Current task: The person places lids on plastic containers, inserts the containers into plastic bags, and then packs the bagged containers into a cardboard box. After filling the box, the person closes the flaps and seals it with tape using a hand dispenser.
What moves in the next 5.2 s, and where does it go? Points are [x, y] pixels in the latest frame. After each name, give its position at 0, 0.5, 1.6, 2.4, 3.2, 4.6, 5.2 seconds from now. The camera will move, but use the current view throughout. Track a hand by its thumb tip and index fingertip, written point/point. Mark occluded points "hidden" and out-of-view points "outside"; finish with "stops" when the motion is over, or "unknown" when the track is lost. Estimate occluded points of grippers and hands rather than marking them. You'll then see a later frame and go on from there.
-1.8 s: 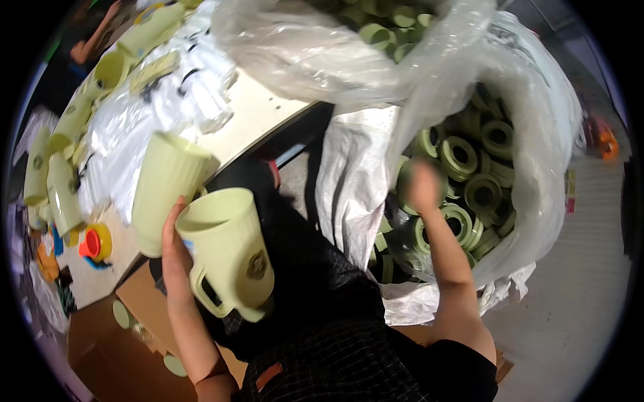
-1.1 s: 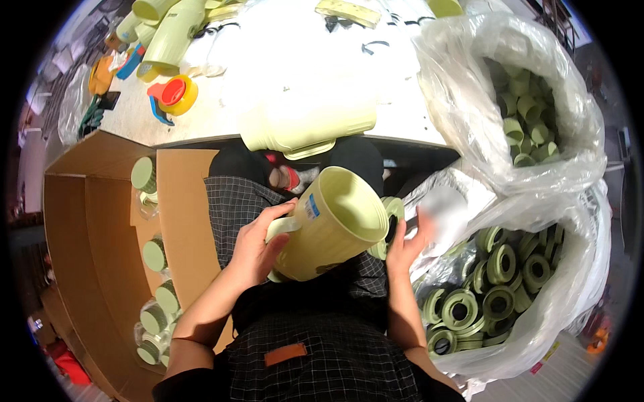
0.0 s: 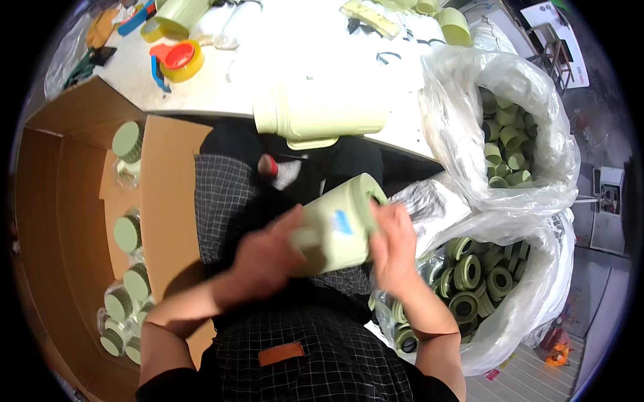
pale green thermos jug: [330, 229] [336, 229] [338, 210] [307, 212] [113, 268] stops
green ring-shaped lid: [372, 209] [368, 216] [368, 216] [347, 178] hidden hidden hidden
pale green thermos jug: [320, 111] [329, 82] [423, 32] stops
clear plastic bag: hidden hidden [324, 143] [333, 199] [125, 277] hidden hidden
pale green thermos jug: hidden outside outside hidden hidden outside [302, 95]
green cup-shaped cap: hidden hidden hidden hidden hidden [498, 171] [395, 196]
left hand: [311, 268]/[311, 225] [298, 257]/[304, 228] [353, 117]/[358, 125] [262, 240]/[249, 205] [126, 291]/[126, 291] outside [208, 95]/[220, 83]
right hand: [370, 237]/[366, 211] [394, 85]/[383, 79] [371, 139]/[371, 134] [321, 245]/[326, 221] [130, 389]/[82, 347] [494, 174]/[510, 176] [391, 198]/[415, 176]

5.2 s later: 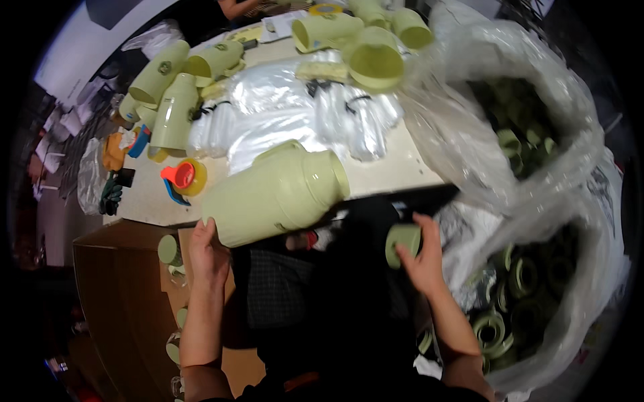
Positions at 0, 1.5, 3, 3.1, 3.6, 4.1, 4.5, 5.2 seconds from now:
pale green thermos jug: [274, 196] [321, 279] [335, 298] [334, 307] [339, 286] [343, 276] [343, 276] [223, 283]
green cup-shaped cap: [402, 244] [284, 327] hidden hidden [296, 320] hidden hidden hidden
green ring-shaped lid: hidden [401, 272] [362, 280] [362, 294] [376, 262] [371, 253] [371, 253] hidden
clear plastic bag: hidden hidden hidden hidden hidden [344, 189] [357, 208] [215, 270]
left hand: [209, 217]/[217, 201] [277, 286]/[279, 271] [316, 310]/[310, 283] [310, 308]/[311, 283] [303, 163]/[302, 161] [338, 186]/[347, 191] [320, 216]/[319, 214] [244, 337]/[229, 329]
right hand: [399, 248]/[418, 216] [403, 271]/[416, 255] [367, 320]/[369, 268] [363, 336]/[364, 288] [373, 271]/[367, 226] [360, 191]/[358, 187] [420, 197]/[421, 198] [288, 339]/[267, 314]

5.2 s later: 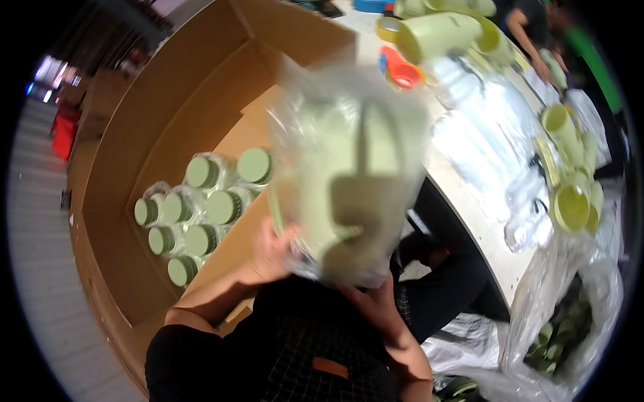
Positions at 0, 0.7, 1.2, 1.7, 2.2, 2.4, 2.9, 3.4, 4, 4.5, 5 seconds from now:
pale green thermos jug: [347, 186] [238, 141] stops
clear plastic bag: [347, 166] [249, 141] stops
pale green thermos jug: [438, 36] [438, 36] [438, 36] [490, 3] [468, 75] stops
pale green thermos jug: [490, 38] [490, 38] [490, 38] [523, 58] [513, 127] stops
pale green thermos jug: [563, 133] [563, 133] [563, 133] [563, 133] [563, 133] [563, 133] [568, 140] [551, 159] [555, 163] stops
pale green thermos jug: hidden [588, 151] [588, 151] [588, 151] [588, 151] [588, 151] [600, 159] [606, 189] [460, 282] [467, 273] [464, 231]
left hand: [298, 239]/[298, 221] [227, 175]/[223, 158] [437, 13]/outside outside [410, 59]/[398, 65] [526, 87]/[523, 63] [558, 143]/[555, 145] [526, 178]/[523, 177] [431, 241]/[440, 205] [452, 222]/[460, 220] [438, 190]/[444, 189]
right hand: [339, 287]/[350, 251] [415, 276]/[422, 262] [498, 74]/[514, 80] [532, 92]/[542, 70] [545, 158]/[551, 152] [583, 172]/[594, 182] [591, 172]/[592, 190] [597, 256]/[580, 232] [469, 309]/[456, 292] [546, 334]/[551, 343] [546, 324]/[541, 329]

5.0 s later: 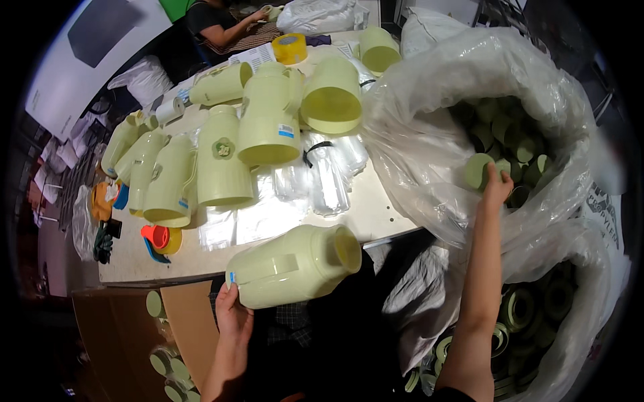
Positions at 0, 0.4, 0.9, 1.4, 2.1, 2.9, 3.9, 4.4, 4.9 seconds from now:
pale green thermos jug: [292, 266] [287, 316] [281, 317] [319, 327] [296, 329] [306, 356] [317, 348] [318, 342] [318, 342]
green cup-shaped cap: [479, 171] [341, 323] [336, 371] [277, 367] hidden hidden hidden hidden hidden
green ring-shaped lid: hidden hidden hidden [467, 319] [380, 316] [332, 347] [345, 339] [346, 327] [346, 327]
clear plastic bag: hidden hidden hidden hidden hidden hidden hidden [259, 212] [306, 234]
left hand: [232, 283]/[239, 273] [240, 304]/[250, 298] [198, 350]/[211, 322] [278, 323]/[276, 311] [257, 342]/[259, 325] [273, 358]/[282, 338] [288, 399]/[283, 379] [250, 199]/[257, 204] [319, 272]/[321, 273]
right hand: [493, 163]/[497, 168] [339, 336]/[345, 288] [359, 323]/[334, 324] [457, 334]/[468, 320] [389, 314]/[404, 299] [323, 391]/[322, 353] [329, 335]/[328, 294] [341, 278]/[336, 273] [328, 277]/[328, 270]

